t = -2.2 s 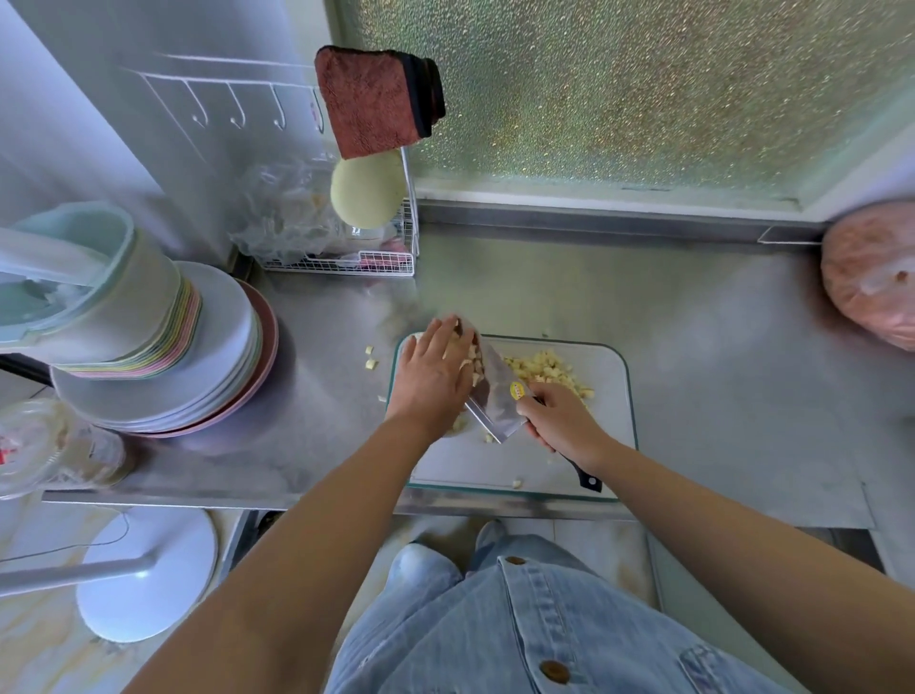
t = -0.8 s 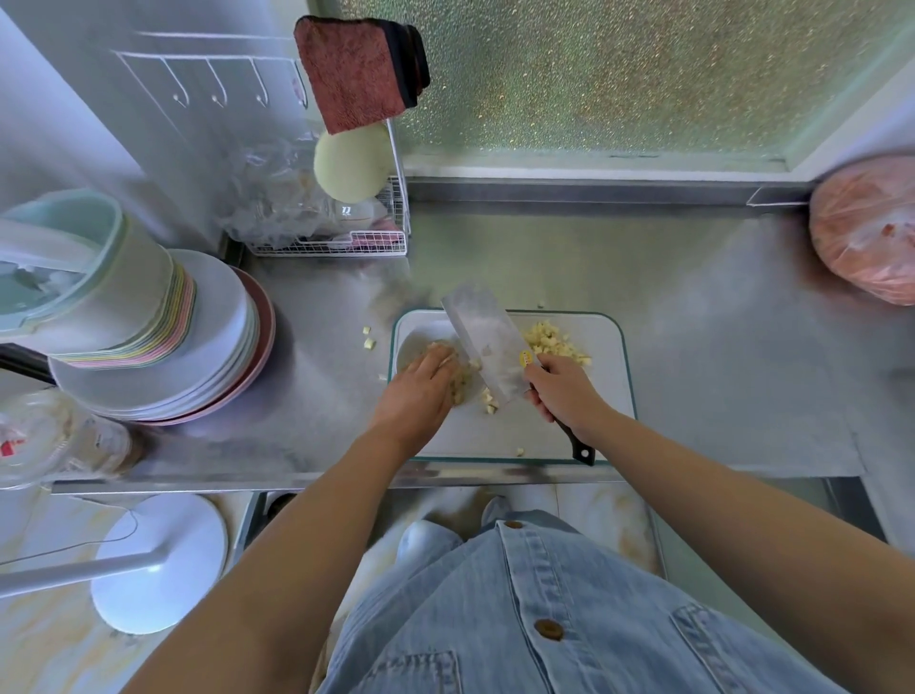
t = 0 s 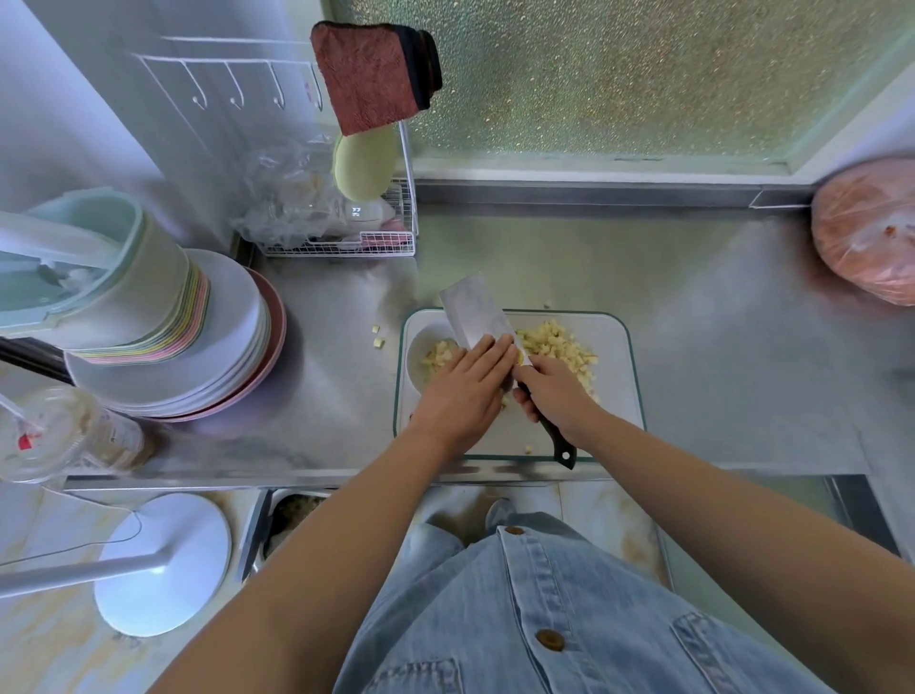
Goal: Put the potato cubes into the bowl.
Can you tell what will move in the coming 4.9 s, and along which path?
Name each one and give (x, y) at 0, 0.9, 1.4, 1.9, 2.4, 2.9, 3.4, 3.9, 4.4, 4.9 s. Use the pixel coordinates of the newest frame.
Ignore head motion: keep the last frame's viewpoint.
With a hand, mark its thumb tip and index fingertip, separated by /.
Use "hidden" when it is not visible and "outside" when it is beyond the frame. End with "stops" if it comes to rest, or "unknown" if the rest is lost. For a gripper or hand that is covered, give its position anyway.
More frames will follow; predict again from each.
cleaver with black handle: (500, 338) (528, 359) (578, 364) (644, 373) (604, 368) (591, 383) (595, 367) (505, 368) stops
small white bowl: (443, 358) (453, 363) (425, 349) (436, 354) stops
pile of potato cubes: (558, 349) (558, 349) (558, 349) (558, 349) (602, 335) (586, 342) (578, 342) (463, 356) stops
left hand: (502, 385)/(510, 345) (421, 376)/(407, 373) (403, 379)/(398, 385) (505, 357)/(497, 328) (530, 353)/(512, 323) (532, 347)/(514, 323) (513, 333)/(517, 330) (422, 347)/(460, 306) (427, 354)/(441, 323) (433, 373)/(443, 322)
right hand: (515, 370)/(516, 381) (547, 380)/(548, 384) (595, 384)/(596, 392) (660, 383)/(655, 405) (627, 382)/(629, 392) (612, 389)/(619, 394) (614, 371)/(624, 383) (522, 365)/(531, 380) (529, 367)/(539, 379) (526, 367)/(539, 380)

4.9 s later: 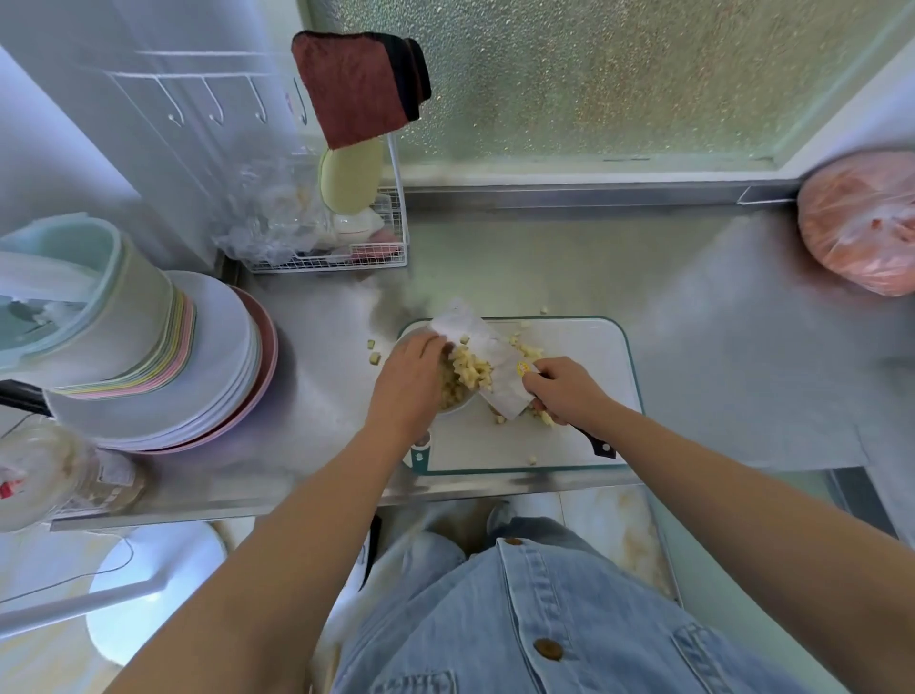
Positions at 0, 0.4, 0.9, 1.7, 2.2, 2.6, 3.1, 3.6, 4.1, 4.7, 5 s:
cleaver with black handle: (508, 378) (501, 365) (500, 355) (621, 395) (591, 415) (554, 404) (594, 400) (518, 376) (499, 371) (489, 369) (486, 363)
pile of potato cubes: (466, 369) (459, 377) (441, 373) stops
left hand: (434, 389)/(441, 335) (431, 385)/(449, 342) (440, 387)/(453, 348) (526, 399)/(538, 363) (521, 399)/(496, 362) (527, 394)/(499, 360) (530, 385)/(514, 353) (468, 338)/(472, 309) (443, 359)/(440, 335) (451, 374)/(454, 342) (448, 399)/(455, 369)
right hand: (529, 379)/(543, 392) (524, 366)/(544, 379) (527, 365)/(531, 378) (635, 398)/(637, 424) (605, 431)/(608, 464) (560, 413)/(566, 441) (607, 403)/(618, 430) (527, 374)/(546, 401) (515, 369)/(533, 391) (505, 368)/(520, 392) (510, 364)/(519, 388)

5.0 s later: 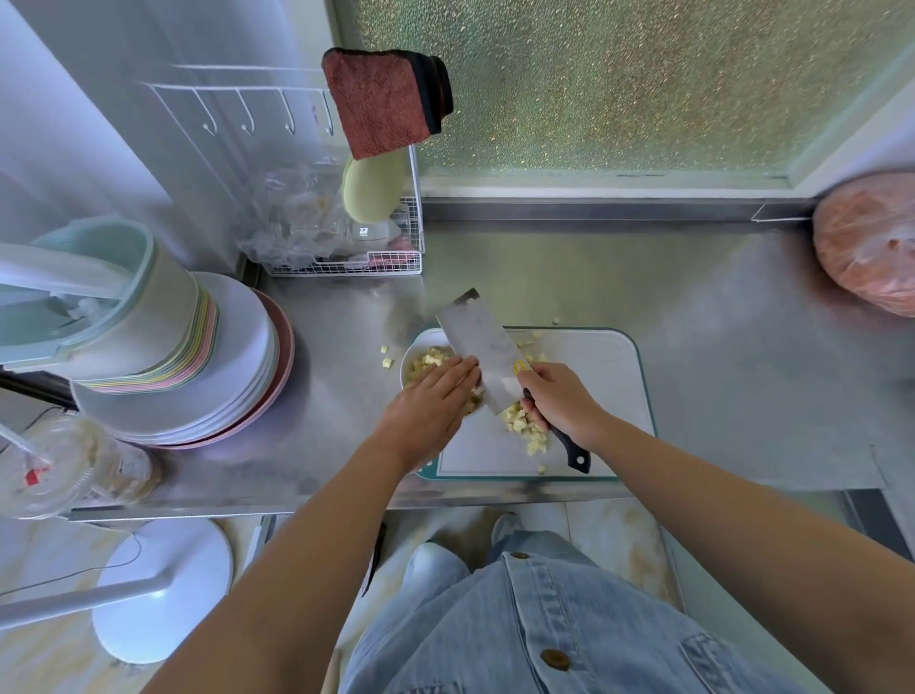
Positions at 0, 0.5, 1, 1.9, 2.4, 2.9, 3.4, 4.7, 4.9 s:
cleaver with black handle: (499, 371) (513, 360) (609, 383) (561, 347) (578, 388) (590, 404) (561, 388) (498, 372) (499, 377)
left hand: (460, 405)/(468, 375) (463, 402)/(458, 363) (520, 396)/(524, 385) (546, 411)/(498, 388) (553, 396)/(505, 379) (571, 382)/(533, 356) (510, 354)/(506, 321) (452, 382)/(458, 366) (468, 374)/(472, 353)
right hand: (523, 372)/(530, 396) (535, 371)/(541, 387) (626, 384)/(626, 404) (578, 338)/(601, 342) (591, 375)/(613, 382) (599, 386)/(610, 405) (580, 379)/(580, 397) (526, 369)/(532, 387) (523, 373)/(530, 391)

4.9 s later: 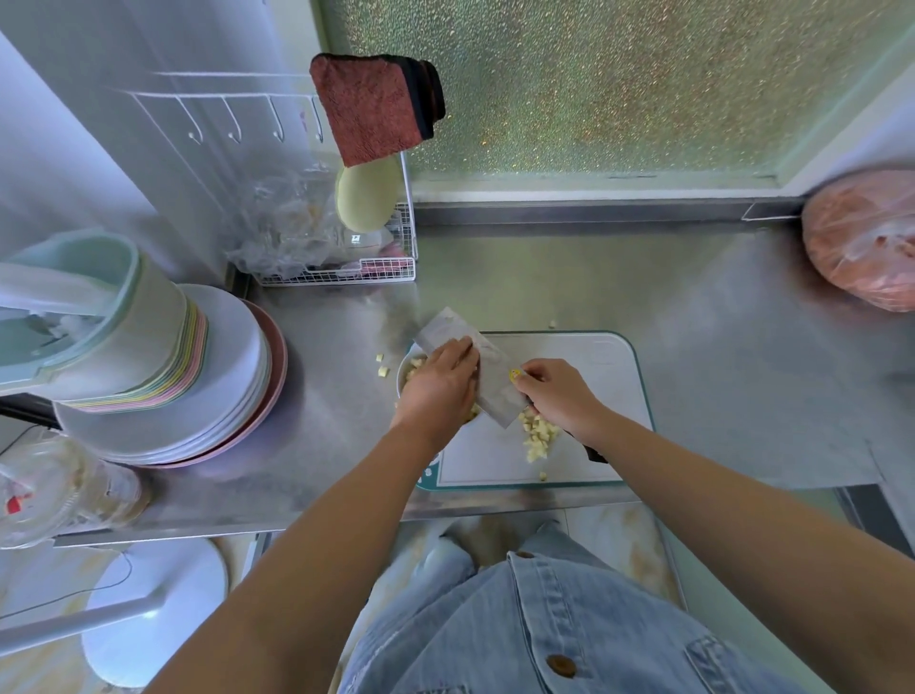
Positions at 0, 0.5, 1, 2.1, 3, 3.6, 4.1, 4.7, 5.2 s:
cleaver with black handle: (497, 384) (500, 373) (522, 373) (575, 430) (555, 395) (494, 384) (483, 375) (479, 352) (507, 380)
left hand: (465, 382)/(469, 360) (471, 396)/(477, 365) (436, 394)/(440, 385) (554, 404)/(520, 380) (511, 367)/(511, 345) (432, 390)/(444, 350) (422, 397)/(445, 353) (468, 405)/(482, 367) (414, 401)/(409, 408)
right hand: (522, 379)/(529, 397) (526, 370)/(533, 393) (547, 377)/(551, 401) (591, 443)/(596, 468) (574, 387)/(577, 407) (517, 375)/(516, 396) (510, 368)/(508, 393) (505, 360)/(502, 380) (533, 383)/(534, 403)

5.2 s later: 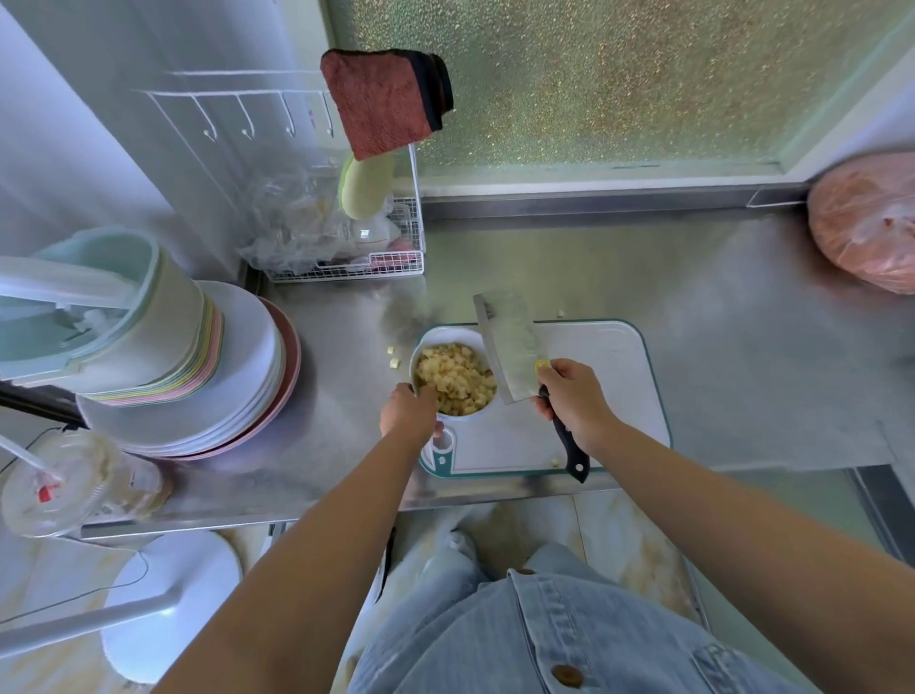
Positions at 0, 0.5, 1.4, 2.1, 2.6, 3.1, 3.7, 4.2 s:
cleaver with black handle: (518, 366) (497, 372) (576, 367) (573, 395) (611, 446) (538, 437) (494, 405) (504, 383)
small white bowl: (455, 372) (375, 383) (350, 410) stops
pile of potato cubes: (455, 378) (376, 389) (356, 411) stops
left hand: (425, 390)/(421, 397) (345, 411)/(353, 417) (473, 433)/(464, 412) (471, 430)/(463, 409) (474, 447)/(463, 408) (462, 438)/(461, 403) (459, 426)/(461, 394) (459, 411)/(460, 382)
right hand: (544, 369)/(545, 388) (520, 372)/(523, 393) (599, 359)/(611, 378) (588, 383)/(607, 394) (631, 457)/(634, 477) (545, 452)/(546, 471) (506, 420)/(504, 436) (519, 391)/(528, 397)

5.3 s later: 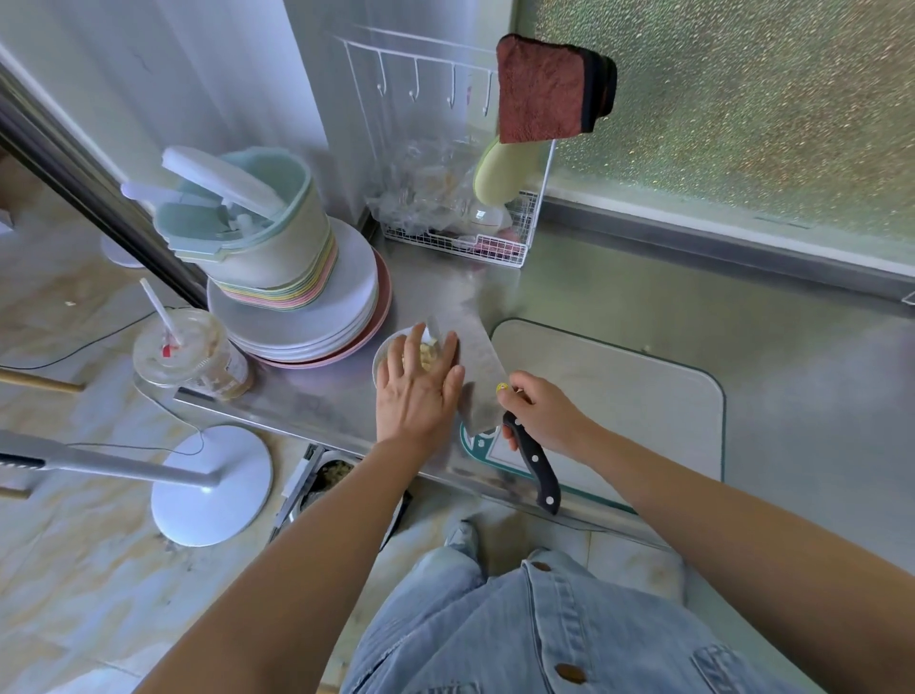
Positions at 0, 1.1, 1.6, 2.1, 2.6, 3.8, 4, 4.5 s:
cleaver with black handle: (483, 392) (618, 436) (634, 426) (638, 432) stops
pile of potato cubes: (425, 356) (425, 356) (425, 356) (425, 356) (425, 356) (424, 372) (427, 365) (410, 369)
left hand: (455, 363)/(448, 337) (512, 424)/(515, 406) (515, 412)/(510, 411) (523, 381)/(524, 381) (520, 379)/(529, 373) (380, 377)/(383, 380) (386, 375)/(388, 379) (367, 381)/(374, 384)
right hand: (500, 387)/(518, 401) (633, 448)/(636, 469) (644, 442)/(660, 432) (659, 363)/(656, 355) (640, 336)/(634, 332) (565, 321)/(565, 311) (574, 319)/(570, 314) (480, 339)/(468, 336)

